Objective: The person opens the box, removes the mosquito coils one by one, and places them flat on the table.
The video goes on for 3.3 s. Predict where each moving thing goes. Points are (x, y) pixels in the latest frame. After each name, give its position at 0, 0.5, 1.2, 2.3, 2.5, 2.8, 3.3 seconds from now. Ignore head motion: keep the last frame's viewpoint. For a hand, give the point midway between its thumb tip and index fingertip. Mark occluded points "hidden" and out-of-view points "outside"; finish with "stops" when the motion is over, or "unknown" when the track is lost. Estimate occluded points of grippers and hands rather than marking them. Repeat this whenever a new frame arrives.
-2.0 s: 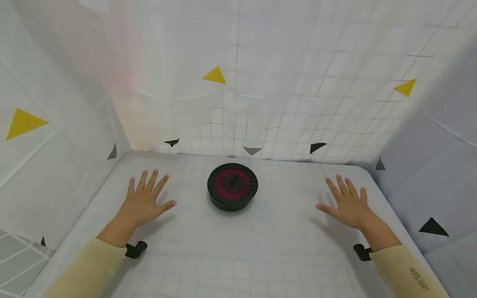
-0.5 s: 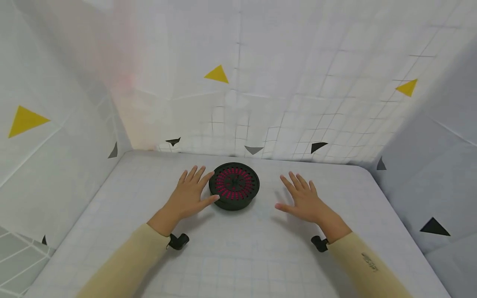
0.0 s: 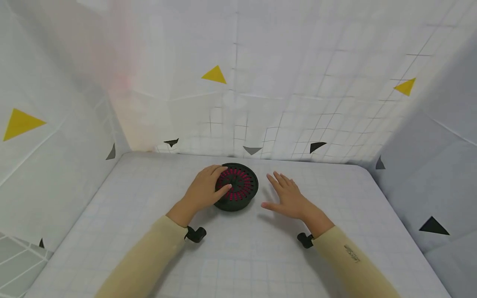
black slotted round lid: (234, 182) (234, 182) (234, 182) (232, 182) (230, 181) (226, 181) (207, 179)
left hand: (234, 177) (238, 176) (240, 178) (233, 175) (231, 175) (226, 175) (207, 173)
right hand: (270, 189) (263, 187) (259, 188) (254, 187) stops

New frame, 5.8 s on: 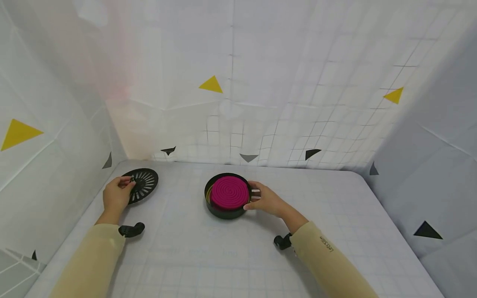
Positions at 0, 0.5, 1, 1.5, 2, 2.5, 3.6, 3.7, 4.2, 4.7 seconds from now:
left hand: (136, 180) (135, 179) (135, 179) (136, 180) (136, 181) (134, 182) (173, 181) (178, 181) (202, 184) (216, 184)

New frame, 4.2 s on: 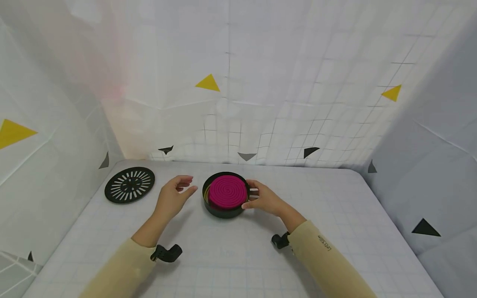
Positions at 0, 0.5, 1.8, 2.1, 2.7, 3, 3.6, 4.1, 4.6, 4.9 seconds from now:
left hand: (200, 183) (214, 183) (224, 181) stops

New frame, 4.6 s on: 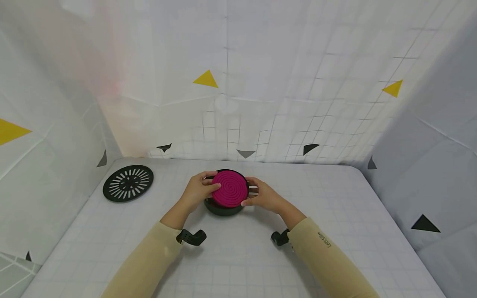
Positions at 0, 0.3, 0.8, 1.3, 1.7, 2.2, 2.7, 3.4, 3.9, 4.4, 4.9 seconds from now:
magenta mosquito coil: (229, 188) (228, 188) (222, 187) (202, 181) (185, 178) (175, 182) (174, 187) (174, 183) (175, 183) (173, 185) (173, 187)
left hand: (224, 180) (222, 180) (214, 179) (193, 175) (176, 175) (165, 180) (165, 185) (166, 182) (167, 185) (164, 189) (161, 192)

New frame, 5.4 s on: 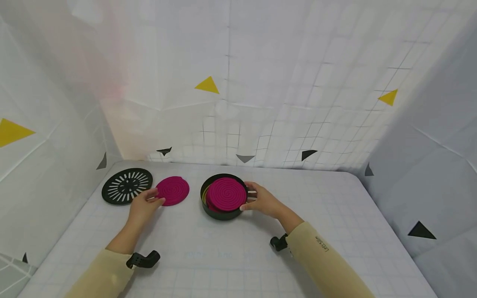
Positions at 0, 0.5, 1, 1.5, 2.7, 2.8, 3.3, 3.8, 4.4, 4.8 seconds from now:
left hand: (165, 195) (177, 192) (191, 190) (201, 189) (219, 182) (219, 182) (222, 185) stops

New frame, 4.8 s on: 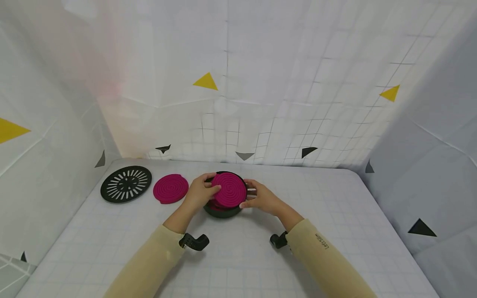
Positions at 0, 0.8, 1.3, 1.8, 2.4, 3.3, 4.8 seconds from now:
magenta mosquito coil: (229, 190) (226, 187) (218, 187) (203, 190) (183, 202) (162, 217) (158, 224)
left hand: (224, 181) (219, 179) (209, 180) (194, 184) (175, 196) (156, 209) (149, 216)

